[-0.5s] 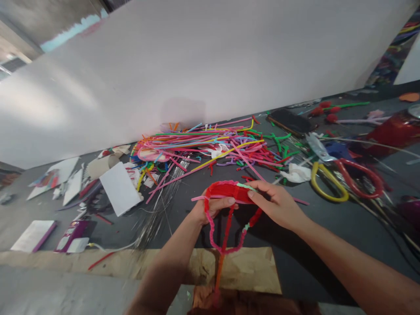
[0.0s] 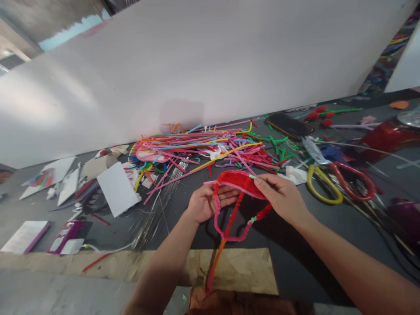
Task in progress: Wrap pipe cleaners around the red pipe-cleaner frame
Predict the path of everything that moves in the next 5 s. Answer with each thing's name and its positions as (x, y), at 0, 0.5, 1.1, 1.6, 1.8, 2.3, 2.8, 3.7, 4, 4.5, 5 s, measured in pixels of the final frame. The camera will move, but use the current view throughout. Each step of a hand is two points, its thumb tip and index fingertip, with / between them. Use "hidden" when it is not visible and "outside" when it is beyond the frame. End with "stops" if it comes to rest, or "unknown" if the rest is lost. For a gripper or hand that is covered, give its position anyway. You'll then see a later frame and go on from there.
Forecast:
red pipe-cleaner frame: (238, 205) (231, 201) (224, 196) (225, 195) (220, 196) (233, 209) (231, 208) (210, 222) (211, 224) (215, 214) (214, 212)
pink pipe cleaner: (236, 187) (234, 187) (233, 183) (236, 182) (241, 182) (255, 209) (252, 207) (220, 210) (221, 213) (227, 215) (231, 217)
left hand: (218, 193)/(229, 185) (213, 182)/(225, 182) (206, 177)/(218, 176) (206, 176)/(217, 180) (202, 176)/(208, 179) (218, 184)/(231, 192) (224, 189)/(227, 190) (198, 205)/(203, 205) (193, 220)/(190, 224) (232, 246)/(227, 218) (226, 238)/(229, 217)
right hand: (256, 179)/(251, 184) (256, 179)/(249, 189) (252, 186)/(251, 190) (259, 177)/(253, 182) (268, 168)/(258, 175) (250, 205)/(247, 210) (256, 196)/(242, 206) (242, 214)/(238, 220) (243, 213)/(241, 216) (247, 217)/(244, 220) (249, 220)/(253, 224)

